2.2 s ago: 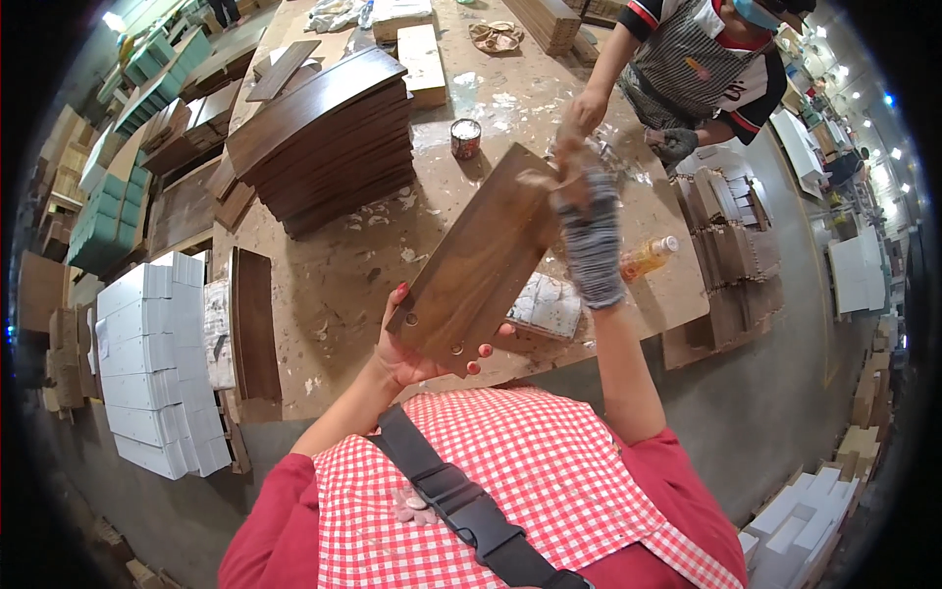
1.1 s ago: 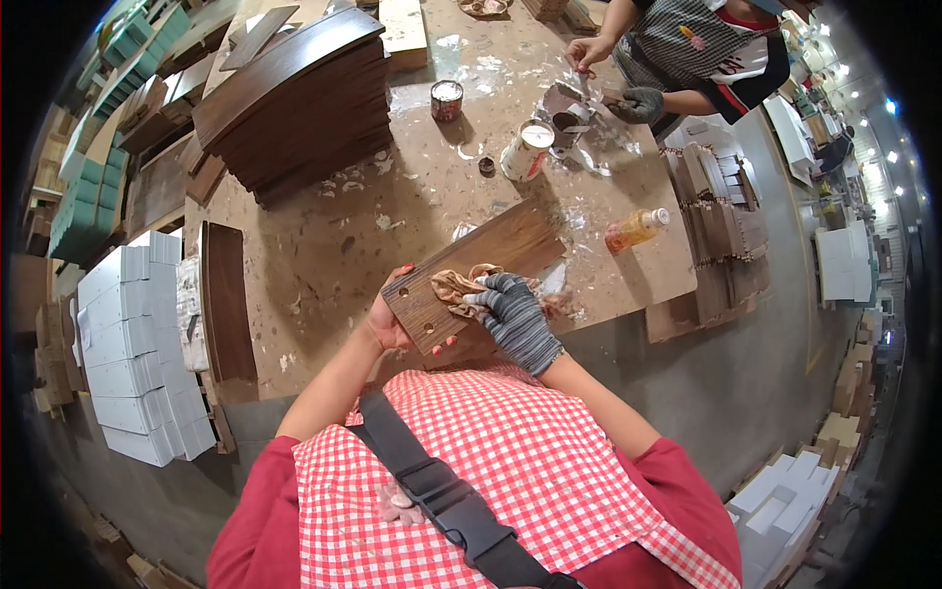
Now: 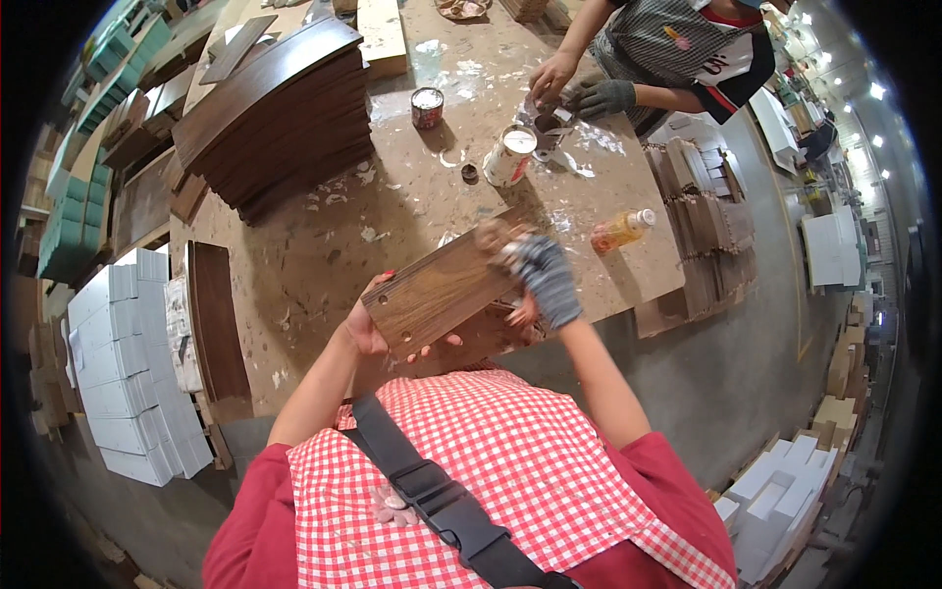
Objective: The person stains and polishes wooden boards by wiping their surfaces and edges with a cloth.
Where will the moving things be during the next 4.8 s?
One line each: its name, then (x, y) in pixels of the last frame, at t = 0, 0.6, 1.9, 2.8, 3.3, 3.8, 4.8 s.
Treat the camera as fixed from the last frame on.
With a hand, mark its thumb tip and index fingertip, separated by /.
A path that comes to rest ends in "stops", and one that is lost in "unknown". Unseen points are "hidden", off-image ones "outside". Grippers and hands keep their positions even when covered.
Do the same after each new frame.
brown wooden board with two holes: (446, 287) (458, 286) (447, 287) (428, 290) (448, 273) (442, 271) (455, 267)
stained cloth rag: (503, 243) (555, 218) (557, 257) stops
small white sanding pad: hidden hidden (599, 94) (477, 220) (338, 279) (521, 206) (557, 256)
left hand: (391, 271)/(448, 295) (384, 281)/(435, 300) (397, 316)/(379, 309) (398, 309)/(378, 295) (396, 310)/(375, 288) (382, 281)/(385, 283) (382, 271)/(395, 278)
right hand: (514, 265)/(508, 254) (556, 232)/(554, 218) (582, 95)/(588, 88) (484, 244)/(484, 221) (364, 293)/(346, 272) (524, 228)/(534, 205) (570, 276)/(563, 260)

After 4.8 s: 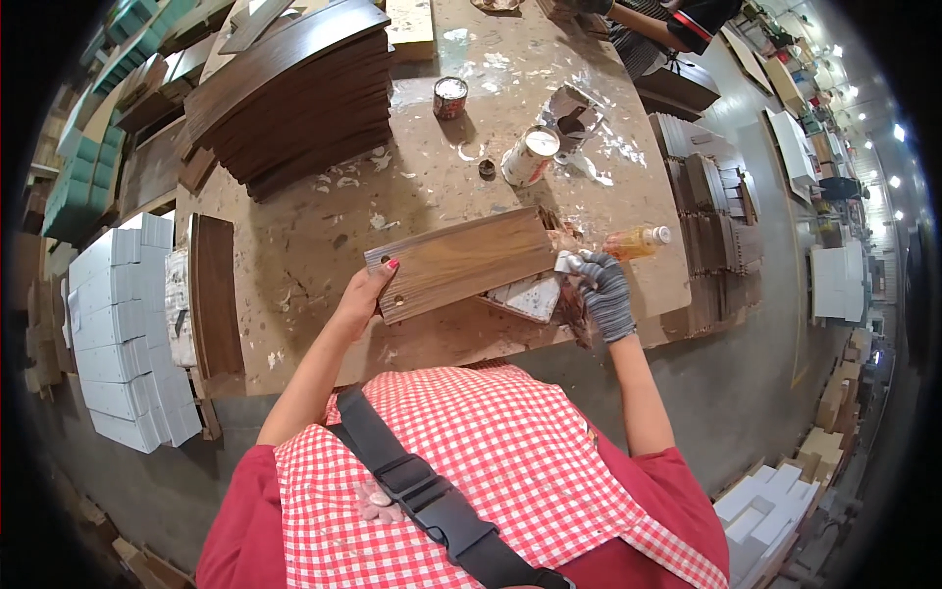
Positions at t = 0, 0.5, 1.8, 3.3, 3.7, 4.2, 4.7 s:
stained cloth rag: (570, 280) (570, 280) (570, 280) (570, 280) (570, 280) (570, 280) (570, 245)
small white sanding pad: (567, 262) (595, 189) (575, 175) stops
thin flat scraper blade: hidden hidden (589, 142) (552, 235) (551, 234) (603, 207) (608, 216)
left hand: (387, 261)/(400, 269) (384, 268)/(390, 267) (382, 267)/(380, 270) (378, 256)/(367, 264) (376, 258)/(368, 264) (366, 264)/(365, 272) (366, 265)/(362, 273)
right hand: (577, 283)/(573, 266) (590, 205)/(600, 188) (603, 149)/(608, 150) (575, 248)/(569, 238) (576, 247)/(572, 238) (597, 229)/(584, 221) (572, 240)/(594, 228)

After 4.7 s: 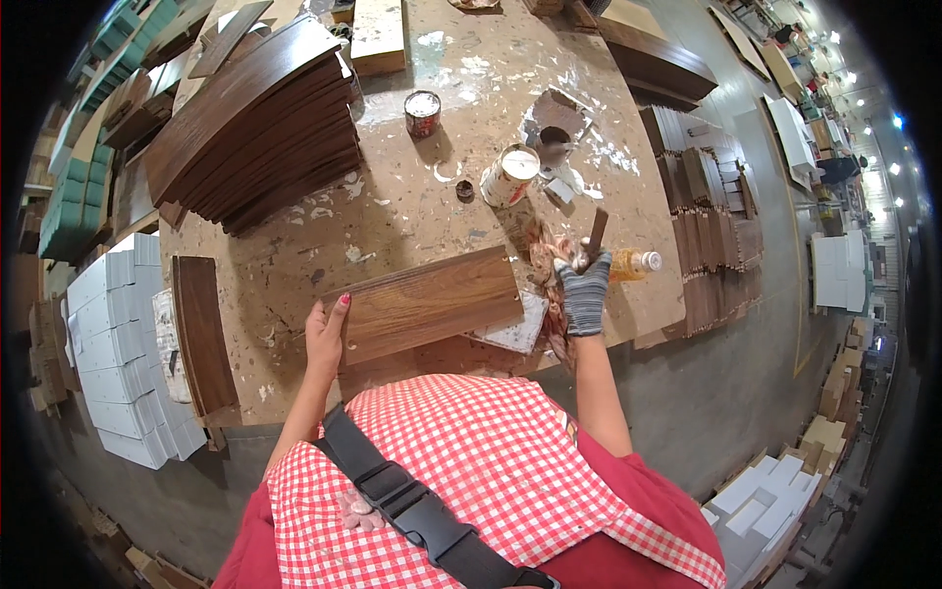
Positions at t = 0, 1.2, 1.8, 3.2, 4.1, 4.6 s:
brown wooden board with two holes: (428, 305) (429, 308) (452, 309) (437, 300) stops
stained cloth rag: (552, 272) (506, 243) (550, 270) stops
thin flat scraper blade: (596, 234) (547, 221) (627, 224) (555, 264) (551, 268) (550, 316)
left hand: (343, 301)/(342, 306) (347, 302)/(348, 302) (386, 360)/(397, 352) (349, 346)/(367, 338) stops
right hand: (557, 261)/(581, 246) (521, 254)/(533, 238) (628, 253)/(621, 246) (567, 277)/(560, 270) (569, 277)/(562, 277) (570, 320)/(561, 318)

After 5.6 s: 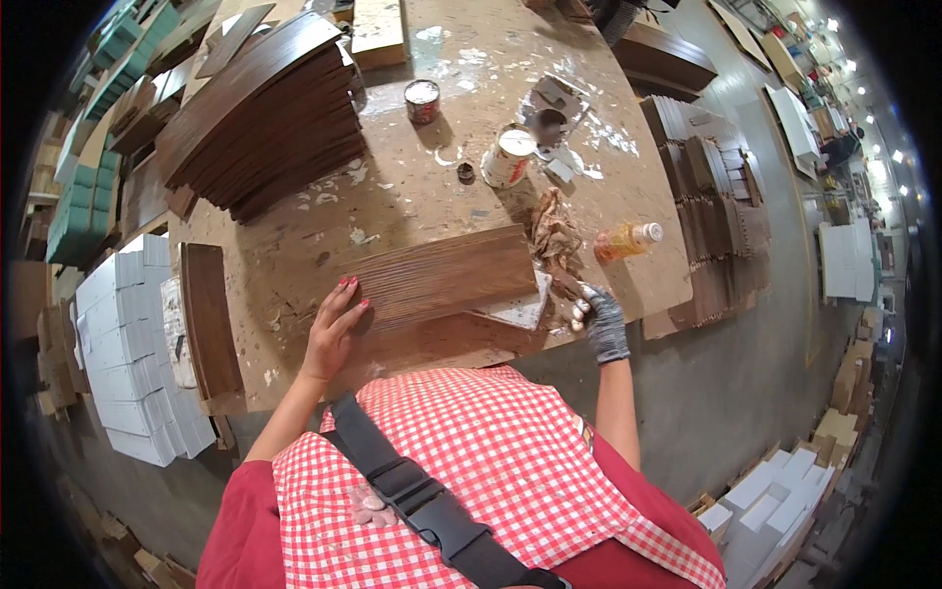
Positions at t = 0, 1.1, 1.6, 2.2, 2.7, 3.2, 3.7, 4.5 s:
stained cloth rag: (553, 239) (553, 239) (553, 239) (553, 239) (542, 274) (558, 275) (564, 263) (537, 277)
thin flat scraper blade: (568, 286) (549, 235) (583, 194) hidden hidden hidden hidden hidden
left hand: (349, 321)/(366, 305) (336, 303)/(333, 282) (337, 301)/(335, 283) (358, 290)/(365, 287) (367, 287)/(366, 281) (373, 286)/(371, 279) (379, 282)/(376, 276) (374, 287)/(369, 281)
right hand: (587, 288)/(578, 284) (569, 241)/(562, 240) (598, 208)/(592, 202) (569, 191)/(582, 180) (534, 239)/(540, 224) (557, 234)/(555, 235) (569, 227)/(563, 229) (531, 286)/(540, 274)

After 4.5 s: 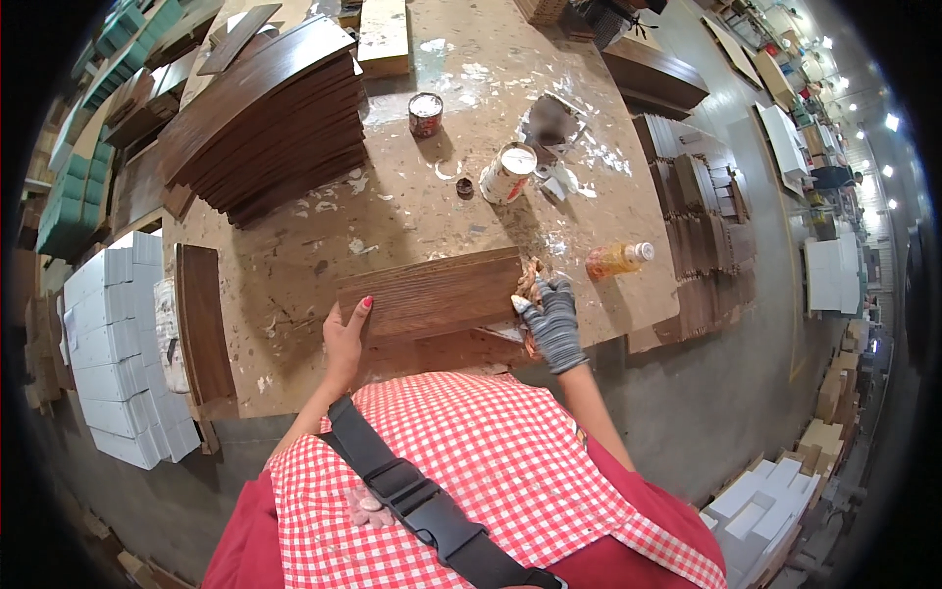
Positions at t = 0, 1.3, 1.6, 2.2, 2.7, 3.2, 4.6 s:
brown wooden board with two holes: (433, 294) (431, 294) (434, 295) (460, 304) (469, 296) (465, 295) (474, 293)
stained cloth rag: (530, 292) (519, 284) (561, 327) (510, 290) (559, 331) (539, 309) (484, 301)
left hand: (365, 300)/(359, 293) (359, 300)/(358, 294) (359, 306)/(361, 299) (464, 348)/(468, 293) (467, 343)/(475, 293) (463, 346)/(471, 296) (466, 347)/(451, 273)
right hand: (519, 298)/(528, 287) (518, 293)/(514, 277) (566, 330)/(559, 308) (505, 301)/(510, 281) (575, 273)/(582, 261) (546, 289)/(548, 281) (482, 318)/(485, 287)

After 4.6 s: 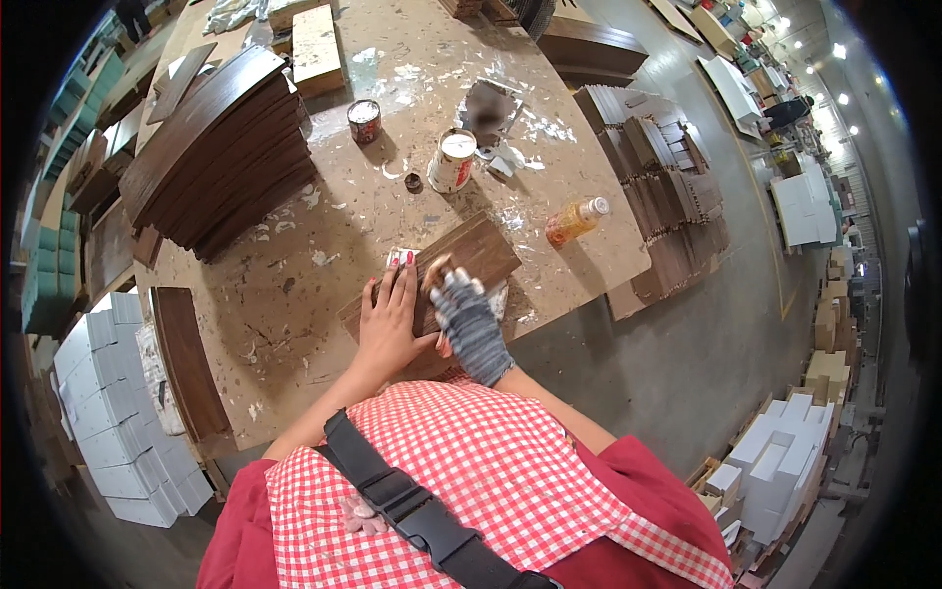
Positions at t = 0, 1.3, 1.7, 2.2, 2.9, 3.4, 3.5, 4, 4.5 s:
brown wooden board with two holes: (433, 280) (407, 317) stops
stained cloth rag: (439, 280) (364, 267) (334, 266) (303, 222) (367, 249) (384, 291) (395, 278) (445, 271) (598, 191)
left hand: (438, 335)/(407, 266) (281, 247)/(284, 239) (258, 233)/(265, 230) (184, 243)/(196, 251) (301, 248)/(319, 245) (376, 298)/(377, 275) (388, 295)/(380, 266) (418, 300)/(376, 226) (369, 301)/(316, 240)
right hand: (448, 304)/(445, 274) (458, 261)/(451, 243) (409, 279)/(407, 235) (454, 189)/(437, 181) (377, 241)/(368, 208) (395, 255)/(395, 227) (419, 253)/(418, 226) (436, 261)/(415, 258) (609, 208)/(609, 192)

